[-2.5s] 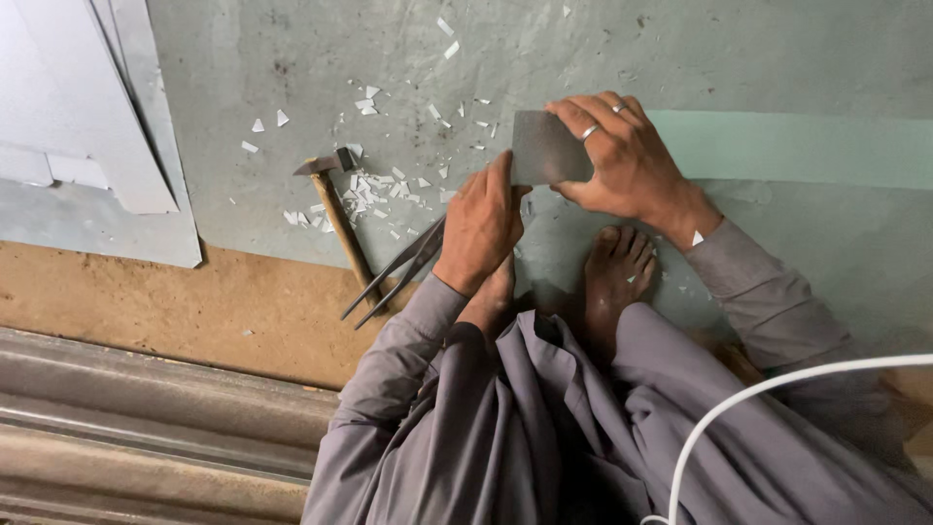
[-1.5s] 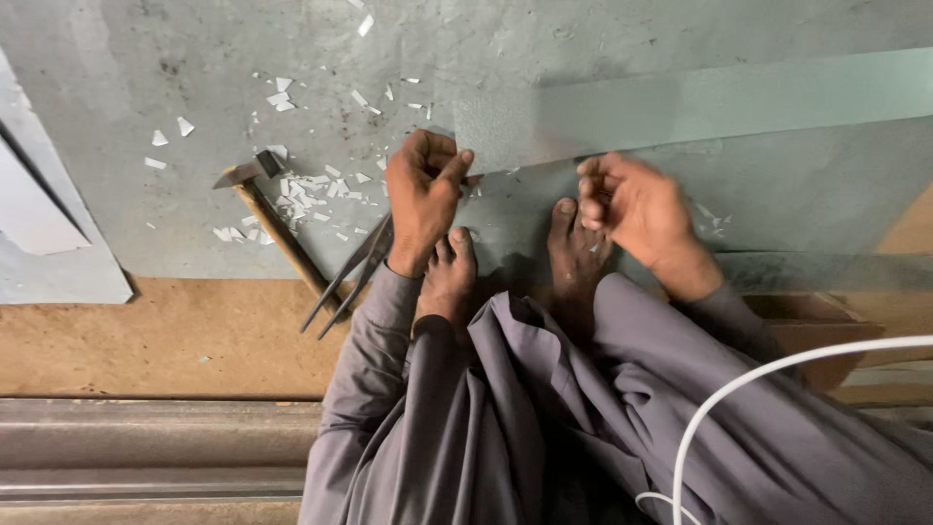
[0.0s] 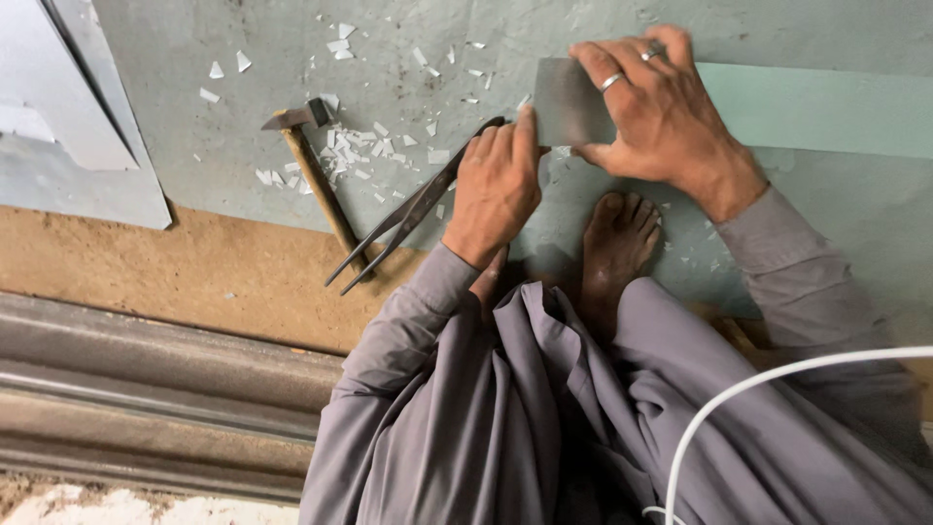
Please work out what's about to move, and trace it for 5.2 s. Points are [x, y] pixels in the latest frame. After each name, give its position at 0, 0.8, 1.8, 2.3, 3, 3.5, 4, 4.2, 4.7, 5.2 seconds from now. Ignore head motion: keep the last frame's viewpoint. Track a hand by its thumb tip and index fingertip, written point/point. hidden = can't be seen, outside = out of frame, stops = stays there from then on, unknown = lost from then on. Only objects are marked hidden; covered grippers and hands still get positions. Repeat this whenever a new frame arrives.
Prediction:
long sheet metal strip: [758, 106] [801, 99] [733, 110] [729, 111] [720, 111] [706, 120] [725, 126] [730, 128] [774, 113] [807, 79]
large metal shears: [427, 197] [425, 174] [492, 138] [508, 129] [501, 129] [499, 131] [500, 131] [501, 132] [487, 152] [518, 127]
left hand: [529, 151]/[525, 104] [430, 222]/[421, 187] [432, 248]/[449, 222] [450, 229]/[449, 204] [444, 224]/[428, 206] [437, 220]/[423, 198] [443, 207]/[428, 201] [443, 205]/[429, 202] [454, 229]/[441, 240] [503, 210]/[492, 239]
right hand: [579, 151]/[587, 51] [623, 176]/[633, 62] [574, 155]/[581, 86] [576, 155]/[582, 82] [571, 155]/[578, 82] [562, 163]/[568, 95] [562, 164]/[566, 92] [562, 165]/[568, 89] [586, 125]/[606, 22] [606, 64]/outside

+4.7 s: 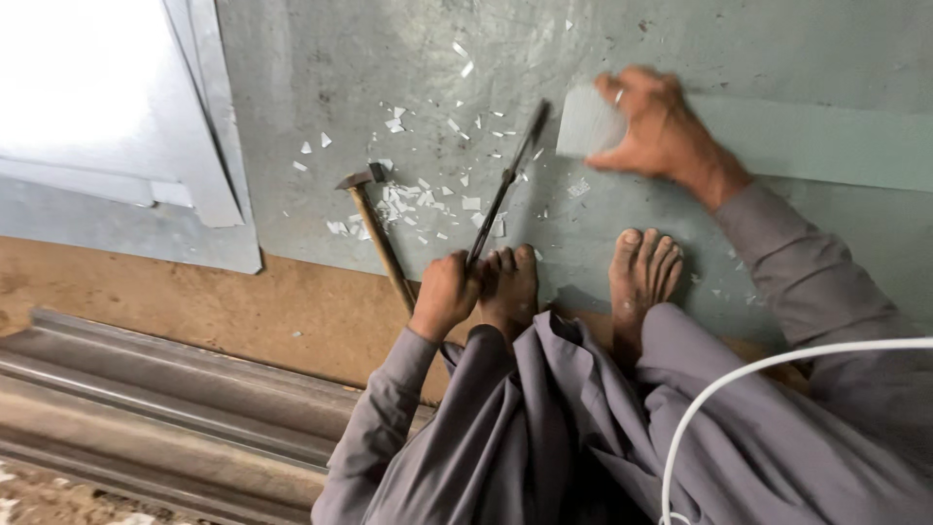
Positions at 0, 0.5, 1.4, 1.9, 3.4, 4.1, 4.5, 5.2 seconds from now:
long sheet metal strip: [758, 139] [779, 107] [818, 113] [750, 112] [790, 119] [763, 113] [763, 112] [738, 123]
large metal shears: [503, 187] [536, 167] [520, 178] [527, 181] [550, 157] [549, 155] [549, 152] [454, 194]
left hand: [482, 260]/[473, 272] [523, 240]/[517, 268] [509, 260]/[502, 259] [511, 261]/[505, 254] [538, 240]/[519, 245] [539, 243]/[520, 243] [544, 248]/[522, 242] [425, 262]/[428, 279]
right hand: [592, 167]/[598, 85] [604, 117]/[635, 65] [634, 234]/[634, 232] [634, 237]/[636, 229] [636, 240]/[639, 235] [604, 121]/[628, 95] [602, 118]/[627, 86] [591, 145]/[602, 74]

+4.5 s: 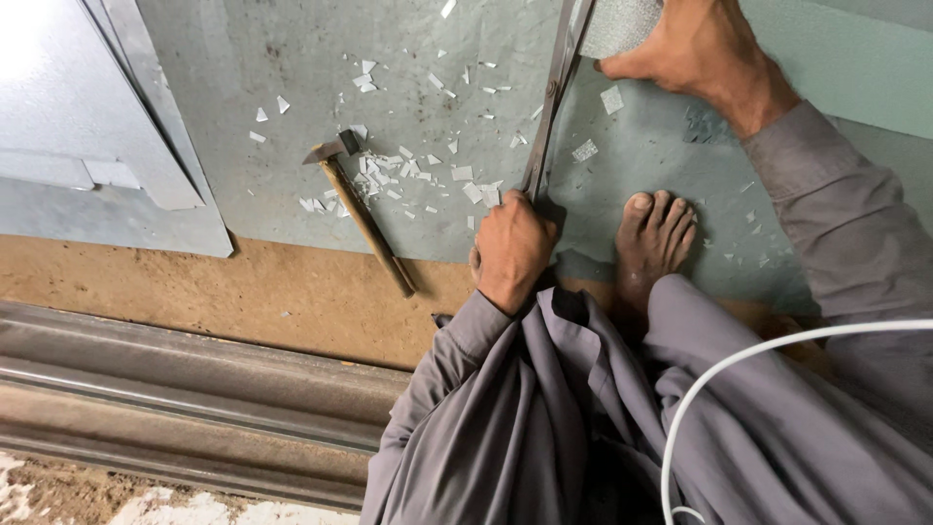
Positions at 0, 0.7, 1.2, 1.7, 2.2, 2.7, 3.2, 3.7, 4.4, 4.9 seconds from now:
long sheet metal strip: [816, 58] [801, 71] [807, 41] [815, 10] [826, 10] [817, 21] [805, 75] [268, 57] [47, 164] [79, 220]
large metal shears: [550, 105] [440, 162] [451, 112] [445, 107] [434, 78] [441, 100] [461, 183] [454, 202] stops
left hand: [547, 221]/[523, 216] [416, 248]/[420, 265] [525, 241]/[507, 227] [513, 243]/[491, 240] [513, 246]/[493, 243] [499, 218]/[482, 208] [472, 215]/[445, 206] [354, 168]/[363, 174] [137, 209]/[146, 220] [277, 195]/[264, 198]
right hand: [616, 67]/[648, 23] [603, 104]/[621, 13] [600, 110]/[621, 26] [611, 106]/[624, 17] [618, 90]/[626, 18] [618, 87]/[628, 21] [619, 120]/[608, 44] [454, 180]/[362, 189] [607, 201]/[608, 152] [608, 209]/[610, 166]

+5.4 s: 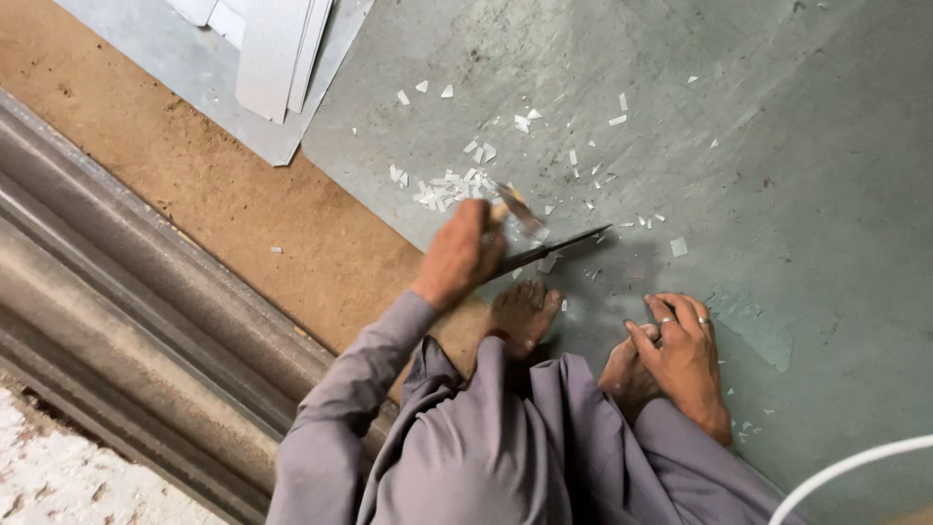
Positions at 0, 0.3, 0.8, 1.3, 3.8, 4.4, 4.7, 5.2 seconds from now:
large metal shears: [528, 255] [527, 259] [413, 299] [337, 252] stops
wooden-handled hammer: [488, 226] [512, 265] [411, 255] [339, 279] stops
pile of small metal scraps: [459, 187] [459, 187] [459, 187] [459, 187] [459, 187] [526, 194] [540, 192] [543, 204]
left hand: [500, 235]/[486, 216] [525, 265]/[518, 247] [421, 256]/[419, 245] [273, 252]/[273, 255] unknown
right hand: [632, 325]/[649, 297] [632, 326]/[647, 298] [634, 338]/[647, 309] [634, 333]/[647, 304] [660, 341]/[669, 325] [775, 46]/outside [671, 174]/[698, 113] [662, 133]/[693, 79]

